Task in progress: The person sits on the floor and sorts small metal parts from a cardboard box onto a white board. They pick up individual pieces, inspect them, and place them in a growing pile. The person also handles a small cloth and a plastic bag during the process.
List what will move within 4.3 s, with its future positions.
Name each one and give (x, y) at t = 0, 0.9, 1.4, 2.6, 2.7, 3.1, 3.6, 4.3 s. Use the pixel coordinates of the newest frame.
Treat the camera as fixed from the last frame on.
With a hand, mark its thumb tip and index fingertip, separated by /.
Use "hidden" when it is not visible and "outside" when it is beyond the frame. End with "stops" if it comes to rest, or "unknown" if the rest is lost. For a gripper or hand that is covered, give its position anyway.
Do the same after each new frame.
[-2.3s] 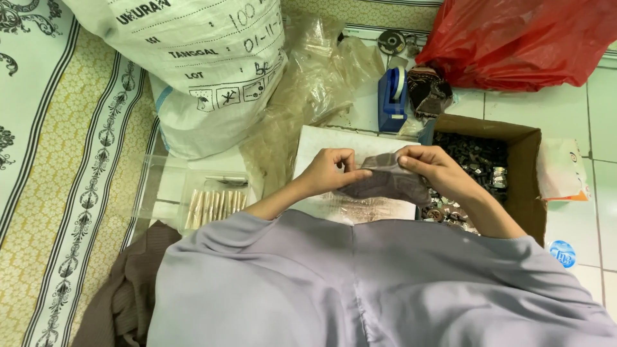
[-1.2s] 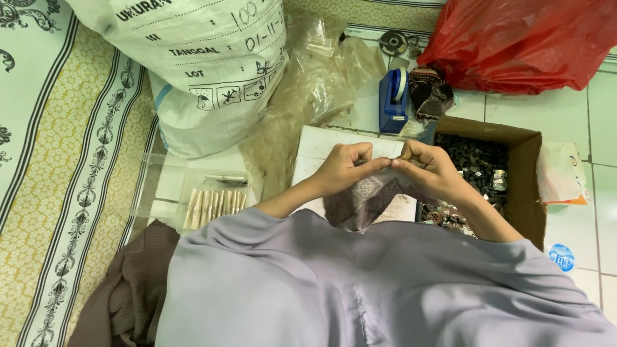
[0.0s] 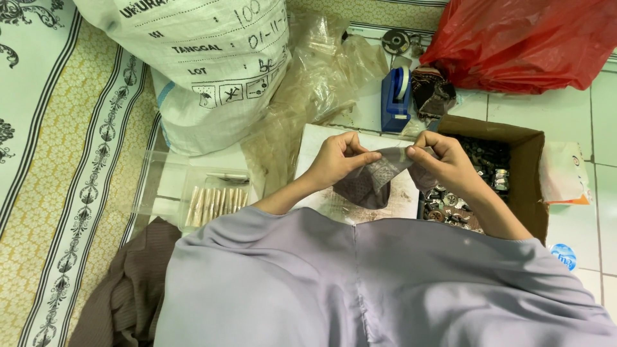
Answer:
small grey-purple cloth: (381, 175) (377, 181) (354, 163) (377, 151) (377, 152) (371, 165) (376, 173) (372, 172)
left hand: (378, 155)/(366, 156) (381, 169)/(392, 144) (353, 135)/(353, 130) (375, 141)/(390, 154) (376, 140)/(389, 155) (366, 136)/(379, 152) (386, 164)/(395, 162) (373, 161)/(383, 163)
right hand: (408, 153)/(412, 163) (423, 142)/(421, 155) (493, 111)/(421, 120) (461, 144)/(388, 126) (462, 145)/(388, 128) (475, 137)/(401, 126) (470, 151)/(395, 135) (477, 147)/(396, 137)

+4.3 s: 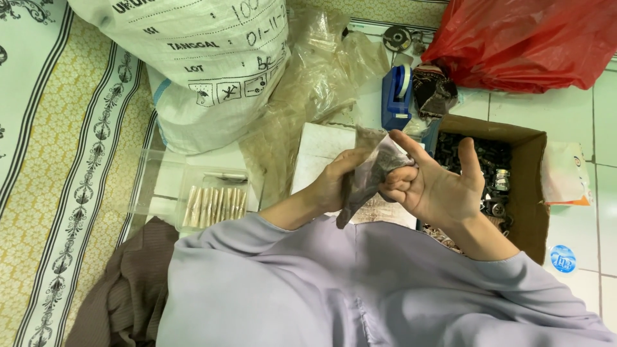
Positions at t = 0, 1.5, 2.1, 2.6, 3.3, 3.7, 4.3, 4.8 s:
small grey-purple cloth: (371, 171) (380, 172) (381, 158) (372, 187) (378, 166) (382, 176) (371, 162) (366, 173)
left hand: (371, 160)/(381, 162) (367, 138)/(387, 144) (380, 155)/(384, 147) (392, 176)/(393, 174) (370, 150)/(381, 144) (396, 174)/(405, 161) (360, 124)/(374, 133) (381, 149)/(383, 142)
right hand: (478, 146)/(396, 135) (482, 166)/(419, 124) (475, 155)/(415, 118) (468, 149)/(405, 126) (488, 129)/(422, 115) (475, 139)/(406, 121) (446, 151)/(416, 118) (374, 178)/(382, 164)

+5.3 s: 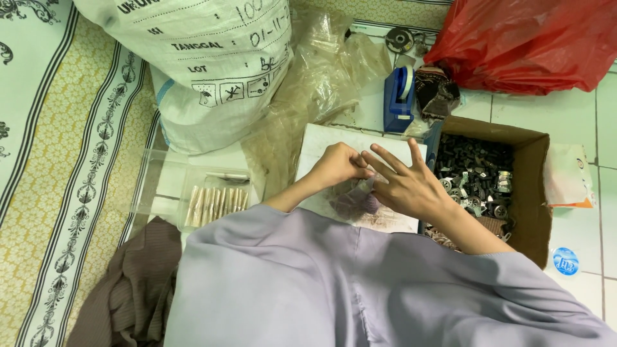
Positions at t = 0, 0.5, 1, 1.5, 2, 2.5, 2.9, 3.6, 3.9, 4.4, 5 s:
small grey-purple cloth: (359, 193) (381, 131) (374, 159) (385, 161) (383, 164) (373, 176) (371, 143) (360, 175) (375, 160) (384, 160) (392, 145)
left hand: (372, 178)/(367, 167) (363, 153)/(376, 145) (378, 150)/(390, 153) (378, 151)/(390, 152) (374, 152)/(386, 157) (375, 153)/(386, 158) (374, 133)/(382, 159) (378, 158)/(375, 159) (373, 161)/(371, 154) (362, 149)/(374, 117) (324, 132)/(392, 143)
right hand: (374, 190)/(377, 185) (421, 162)/(396, 149) (390, 170)/(383, 156) (392, 170)/(395, 181) (392, 173)/(404, 161) (385, 157)/(394, 162) (478, 115)/(415, 116) (449, 136)/(392, 126) (397, 148)/(393, 141) (428, 135)/(402, 128) (405, 151)/(396, 135)

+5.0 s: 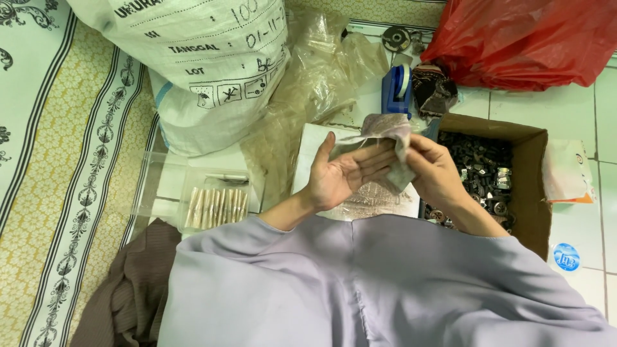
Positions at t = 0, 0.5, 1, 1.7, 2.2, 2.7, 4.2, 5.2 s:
small grey-purple cloth: (391, 147) (373, 141) (393, 151) (382, 166) (383, 178) (420, 140) (405, 130) (379, 153)
left hand: (323, 134)/(391, 145) (357, 156)/(401, 149) (345, 151)/(398, 159) (378, 166)/(375, 145) (373, 190)/(386, 163) (321, 135)/(379, 107) (384, 149)/(398, 130) (365, 169)/(355, 159)
right hand: (404, 152)/(395, 136) (405, 136)/(389, 139) (436, 113)/(412, 123) (393, 162)/(380, 149) (382, 169)/(378, 162) (437, 142)/(425, 132) (390, 160)/(389, 154) (374, 170)/(383, 171)

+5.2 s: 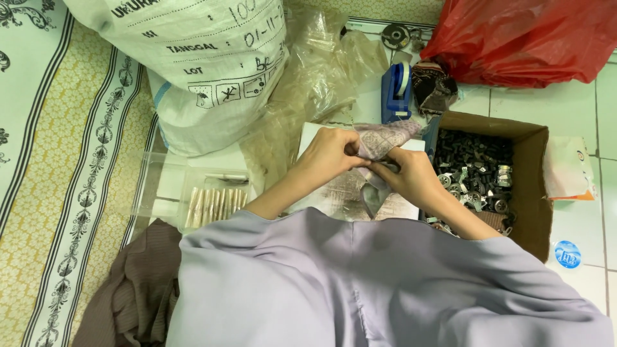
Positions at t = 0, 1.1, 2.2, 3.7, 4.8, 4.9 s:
small grey-purple cloth: (381, 149) (365, 101) (358, 115) stops
left hand: (367, 165)/(356, 155) (367, 111)/(356, 111) (439, 195)/(444, 178) (419, 188)/(425, 179) (418, 194)/(417, 192) (424, 190)/(425, 184)
right hand: (375, 167)/(385, 167) (379, 107)/(378, 100) (449, 202)/(467, 180) (442, 209)/(441, 197) (439, 226)/(444, 219) (449, 217)/(453, 213)

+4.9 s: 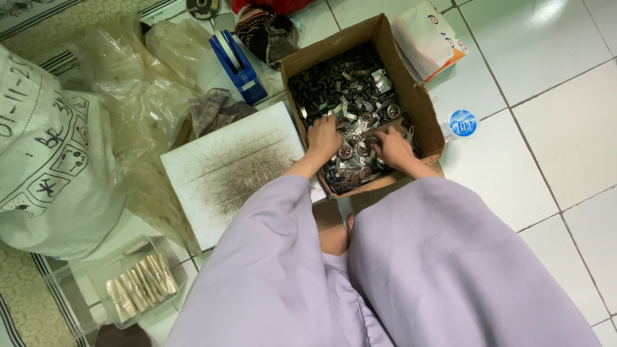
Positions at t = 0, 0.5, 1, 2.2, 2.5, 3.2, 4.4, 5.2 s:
left hand: (338, 133)/(336, 127) (348, 182)/(351, 146) (345, 154)/(343, 135) (350, 148)/(345, 126) (355, 177)/(354, 136) (351, 172)/(349, 129) (344, 134)/(345, 130) (346, 137)/(344, 128)
right hand: (372, 145)/(375, 138) (372, 179)/(372, 128) (377, 142)/(383, 127) (365, 176)/(361, 143) (369, 145)/(380, 130) (369, 153)/(379, 117) (359, 154)/(352, 133) (364, 141)/(369, 127)

